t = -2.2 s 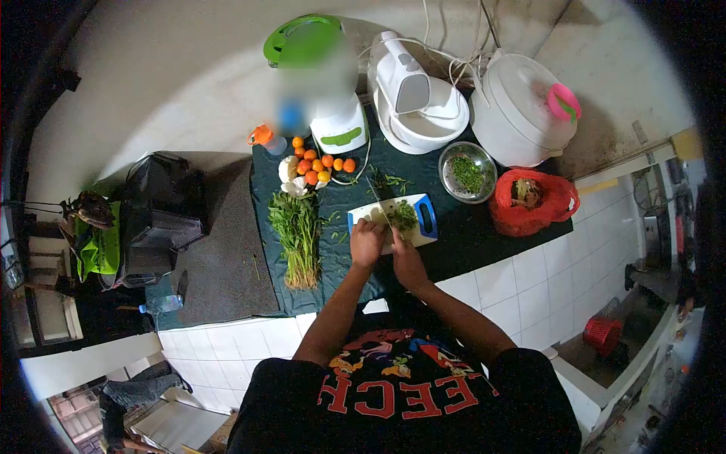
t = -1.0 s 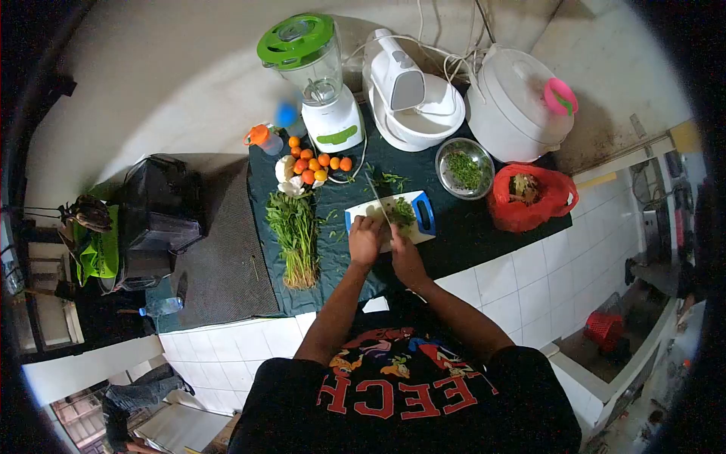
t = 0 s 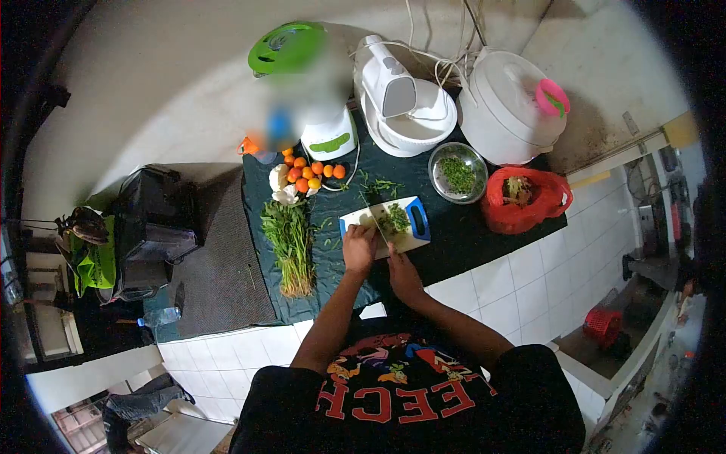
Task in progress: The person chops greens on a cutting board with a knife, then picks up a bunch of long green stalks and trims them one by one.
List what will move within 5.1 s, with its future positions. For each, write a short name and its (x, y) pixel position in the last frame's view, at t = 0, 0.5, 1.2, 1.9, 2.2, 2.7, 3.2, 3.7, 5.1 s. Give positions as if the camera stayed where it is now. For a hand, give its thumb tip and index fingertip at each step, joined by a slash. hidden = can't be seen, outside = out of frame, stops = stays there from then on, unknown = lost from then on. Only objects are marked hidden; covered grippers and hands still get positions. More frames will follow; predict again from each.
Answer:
kitchen knife with purple handle: (378, 225) (376, 226) (374, 220) (373, 218) (373, 216) (369, 211) (371, 219) (373, 224) (371, 225)
right hand: (391, 259)/(391, 241) (388, 259)/(389, 238) (385, 256)/(387, 237) (384, 255)/(387, 237) (384, 252)/(386, 232) (381, 247)/(382, 228) (383, 256)/(385, 237) stops

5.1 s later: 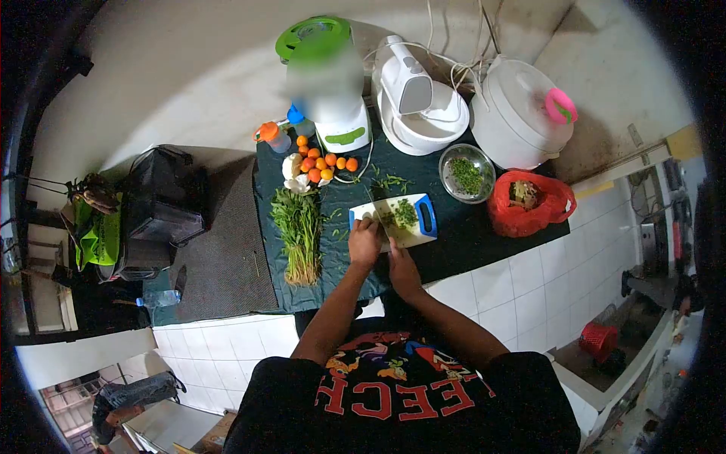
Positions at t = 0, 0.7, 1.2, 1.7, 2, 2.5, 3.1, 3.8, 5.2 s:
kitchen knife with purple handle: (380, 218) (393, 214) (383, 239) (376, 231) (385, 234) stops
handful of green stem pieces: (388, 180) (388, 180) (388, 180) (389, 176) (397, 176) (396, 175) (401, 188) (398, 202) (383, 210)
left hand: (380, 228)/(378, 223) (381, 222)/(382, 218) (366, 189)/(368, 185) (395, 177)/(396, 177) (399, 177)/(401, 174) (395, 169)/(393, 167) (400, 185)/(403, 183) (397, 206)/(398, 200) (382, 207)/(383, 204)
right hand: (392, 252)/(395, 235) (405, 250)/(406, 234) (405, 259)/(405, 242) (401, 238)/(400, 226) (416, 187)/(417, 180) (417, 180)/(417, 177) (409, 185)/(406, 175) (408, 204)/(409, 198) (423, 209)/(424, 206)

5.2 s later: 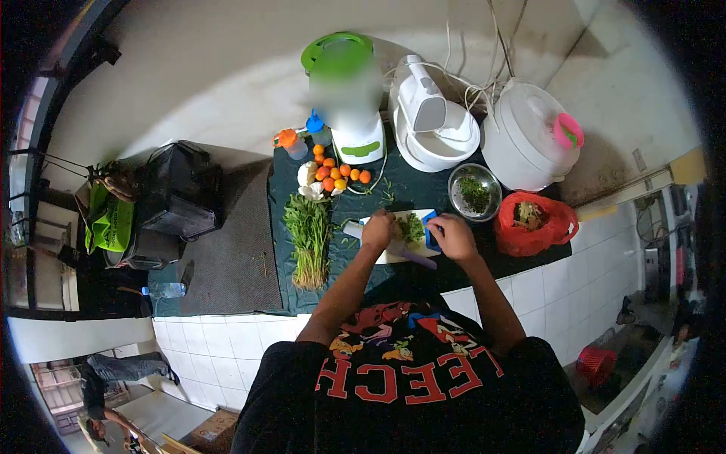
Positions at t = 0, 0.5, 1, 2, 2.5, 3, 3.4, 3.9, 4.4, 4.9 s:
handful of green stem pieces: (391, 222) (389, 205) (418, 223) (415, 229) (414, 231) (414, 233) (414, 231) (403, 222) stops
left hand: (392, 220)/(392, 216) (390, 209)/(389, 202) (426, 234)/(428, 216) (416, 239)/(414, 226) (408, 235)/(411, 227) (411, 232)/(412, 230) (410, 230)/(411, 234) (395, 213)/(407, 214) (390, 208)/(400, 210) (391, 209)/(400, 207)
right hand: (430, 224)/(431, 222) (431, 232)/(433, 230) (425, 225)/(425, 221) (422, 234)/(423, 232) (421, 227)/(423, 226) (425, 224)/(428, 225) (424, 221)/(427, 221) (408, 223)/(410, 221) (406, 230)/(406, 224) (401, 231)/(404, 229)

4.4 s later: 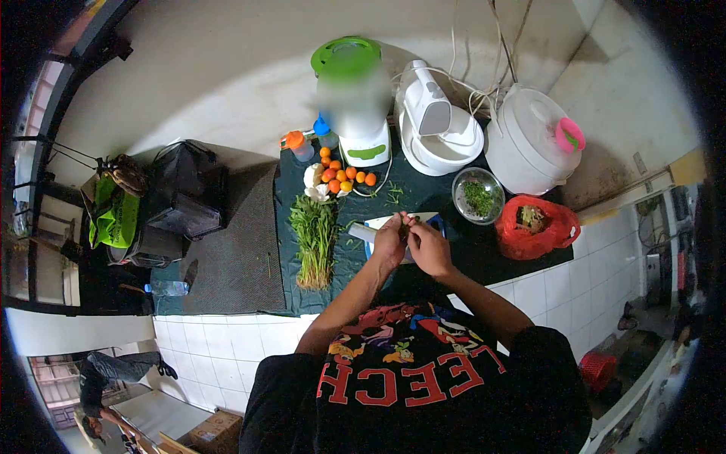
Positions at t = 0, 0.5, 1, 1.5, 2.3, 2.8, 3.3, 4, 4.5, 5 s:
handful of green stem pieces: (406, 225) (406, 224) (400, 230) (401, 230) (404, 222) (407, 224) (404, 228) (402, 232) (411, 249) (412, 241)
left hand: (395, 209)/(405, 211) (397, 209)/(405, 208) (391, 209)/(397, 209) (394, 214)/(395, 209) (390, 210)/(397, 206) (399, 215)/(405, 210) (400, 215)/(404, 208) (407, 233)/(408, 220) (413, 243)/(416, 237) (419, 245)/(421, 233)
right hand: (411, 231)/(411, 225) (407, 232)/(409, 229) (406, 232)/(406, 234) (404, 236)/(410, 226) (405, 224)/(407, 225) (408, 226)/(411, 232) (405, 230)/(406, 237) (408, 241)/(404, 228) (417, 250)/(418, 242) (422, 239)/(423, 235)

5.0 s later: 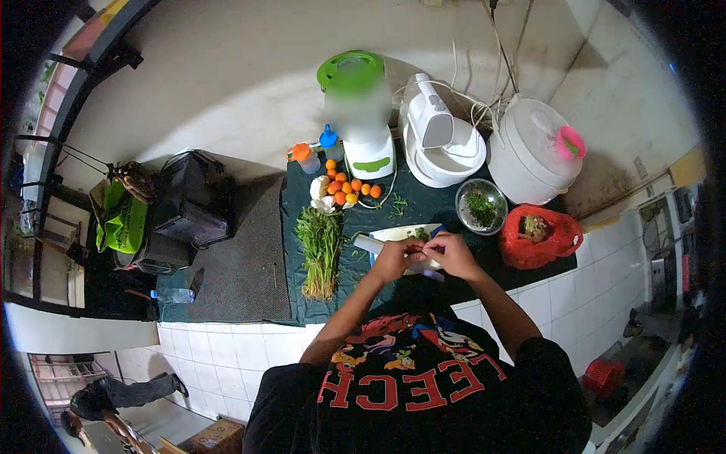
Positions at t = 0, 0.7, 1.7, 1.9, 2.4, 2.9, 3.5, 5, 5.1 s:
kitchen knife with purple handle: (374, 247) (405, 261) (416, 254) (410, 252) (410, 258) (410, 251) (409, 250) (401, 240) (401, 240)
handful of green stem pieces: (415, 252) (401, 244) (395, 252) stops
left hand: (423, 256)/(424, 243) (398, 247)/(404, 240) (396, 252)/(396, 247) (400, 247)/(401, 243) (402, 253)/(402, 246) (403, 247)/(402, 243) stops
right hand: (426, 249)/(426, 245) (426, 263)/(431, 254) (426, 287)/(434, 276) (421, 291)/(429, 279) (420, 295)/(427, 282) (420, 286)/(425, 272) (416, 283)/(423, 272) (407, 275)/(414, 263) (408, 274)/(414, 261)

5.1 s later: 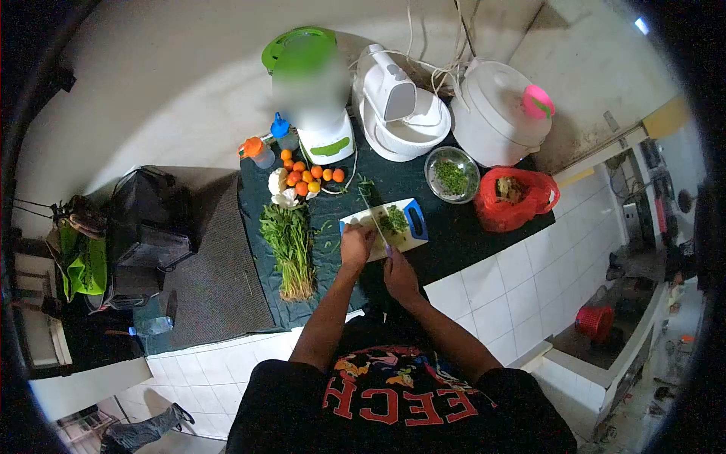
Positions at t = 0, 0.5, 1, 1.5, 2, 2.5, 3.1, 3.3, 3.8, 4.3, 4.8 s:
right hand: (389, 257)/(393, 243) (386, 256)/(391, 244) (386, 253)/(390, 241) (386, 258)/(390, 247) (384, 258)/(385, 247) (383, 256)/(385, 243) (380, 255)/(384, 243) (379, 260)/(384, 249) (375, 258)/(381, 246) (374, 259)/(379, 248) (394, 256)/(398, 244)

